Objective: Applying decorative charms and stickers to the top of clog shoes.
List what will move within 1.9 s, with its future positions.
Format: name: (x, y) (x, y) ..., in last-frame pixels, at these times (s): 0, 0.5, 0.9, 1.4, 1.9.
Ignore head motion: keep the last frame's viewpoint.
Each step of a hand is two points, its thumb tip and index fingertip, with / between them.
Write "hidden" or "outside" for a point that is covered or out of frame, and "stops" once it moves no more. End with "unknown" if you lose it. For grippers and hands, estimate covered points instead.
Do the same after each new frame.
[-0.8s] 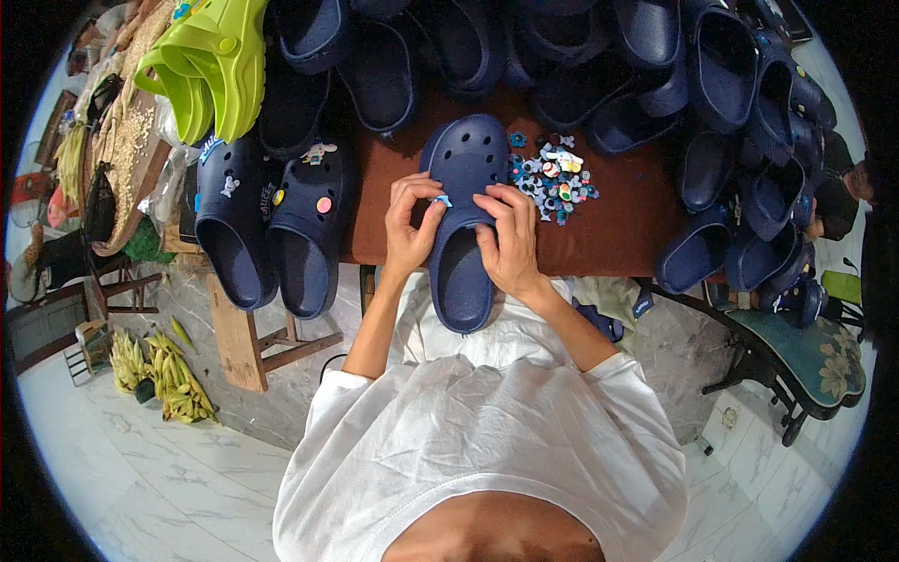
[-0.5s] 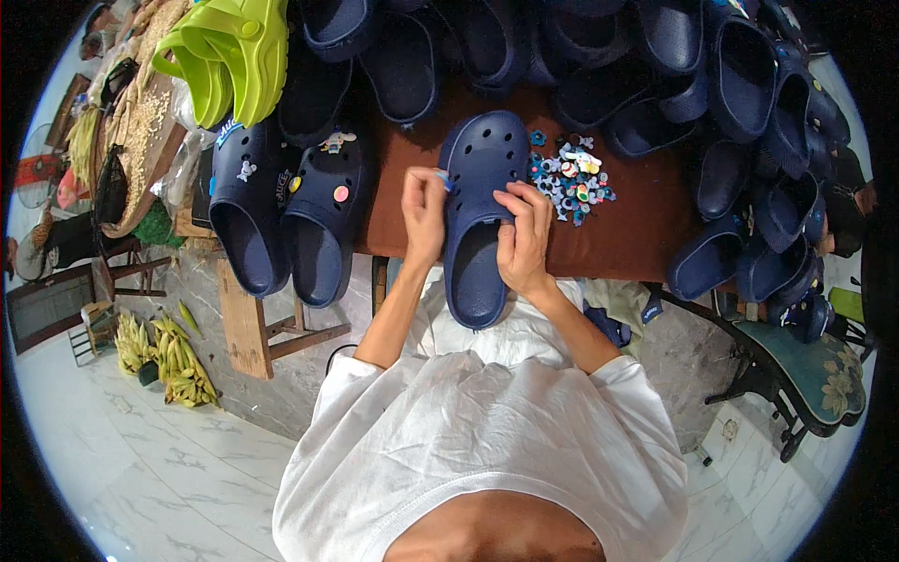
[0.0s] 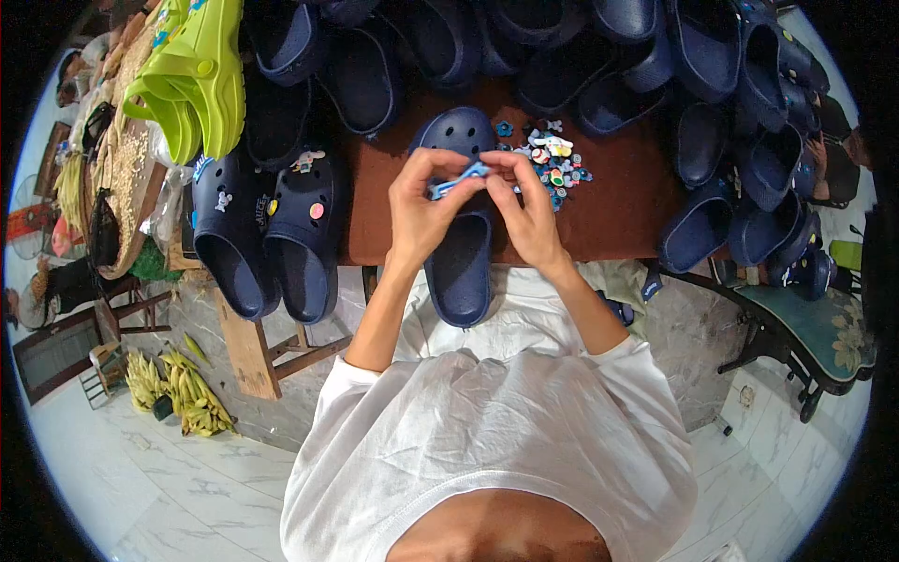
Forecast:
navy blue clog: (457, 215) (457, 215) (444, 204) (417, 191) (425, 188)
blue and white lettered charm: (459, 178) (548, 153) (550, 150) (550, 150) hidden
left hand: (474, 177)/(460, 162) (483, 221)/(460, 178) (418, 214)/(432, 171) (383, 195)/(396, 156) (441, 235)/(420, 207)
right hand: (491, 178)/(486, 162) (567, 147)/(561, 146) (478, 246)/(495, 200) (417, 258)/(451, 206) (520, 186)/(563, 156)

